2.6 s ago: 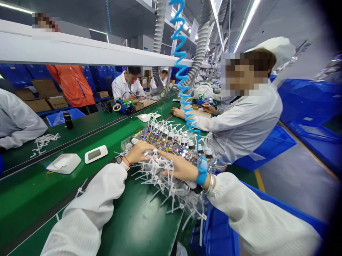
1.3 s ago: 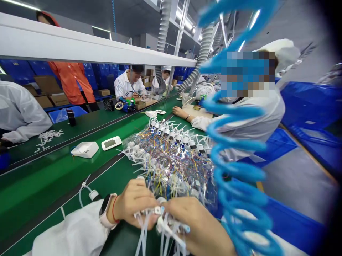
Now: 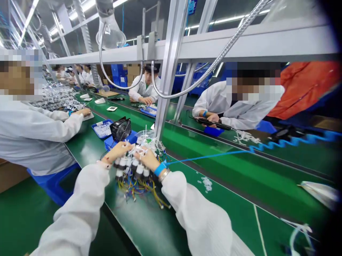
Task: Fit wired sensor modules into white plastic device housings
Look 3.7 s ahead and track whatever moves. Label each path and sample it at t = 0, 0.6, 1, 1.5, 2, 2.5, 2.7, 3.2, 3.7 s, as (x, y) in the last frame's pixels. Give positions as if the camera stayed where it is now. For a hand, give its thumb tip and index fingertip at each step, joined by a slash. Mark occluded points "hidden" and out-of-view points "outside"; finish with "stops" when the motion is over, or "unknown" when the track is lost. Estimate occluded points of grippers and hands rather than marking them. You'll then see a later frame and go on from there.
left hand: (134, 146)/(130, 154) (127, 138)/(122, 128) (208, 172)/(208, 148) unknown
right hand: (134, 156)/(137, 155) (145, 161)/(151, 141) outside unknown

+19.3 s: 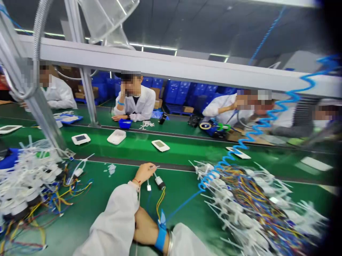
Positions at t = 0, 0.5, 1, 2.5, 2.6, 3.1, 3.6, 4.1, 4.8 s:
single wired sensor module with white tubes: (159, 183) (156, 186) (146, 189) (114, 214) (139, 201) (157, 179) (141, 178) (141, 178) (141, 184)
white plastic device housing: (116, 137) (116, 137) (116, 137) (145, 190) (143, 192) (143, 192) (146, 192) (146, 192) (144, 201)
left hand: (155, 168)/(155, 169) (151, 172)/(150, 173) (132, 193)/(134, 188) (127, 201)/(124, 204) (133, 204)/(133, 200) (143, 176)/(143, 176) (134, 183)/(137, 178) (136, 185)/(137, 181) (137, 188)/(140, 186)
right hand: (118, 238)/(115, 219) (118, 245)/(118, 238) (141, 151)/(140, 154) (154, 192)/(158, 199) (145, 205)/(143, 185) (161, 179)/(157, 179) (145, 180)/(144, 176) (145, 180)/(143, 176) (140, 189)/(138, 189)

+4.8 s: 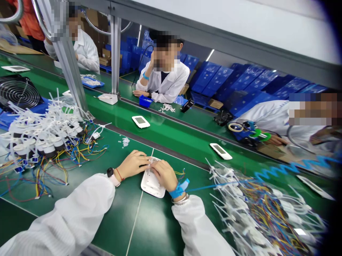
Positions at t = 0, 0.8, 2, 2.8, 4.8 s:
single wired sensor module with white tubes: (153, 164) (152, 166) (160, 167) (161, 167) hidden
left hand: (150, 167)/(152, 165) (149, 173)/(151, 165) (156, 170)/(159, 167) (160, 174)/(165, 164) unknown
right hand: (151, 168)/(149, 167) (148, 169)/(147, 171) (162, 172)/(162, 171) (166, 171)/(166, 174) (163, 166)/(161, 167)

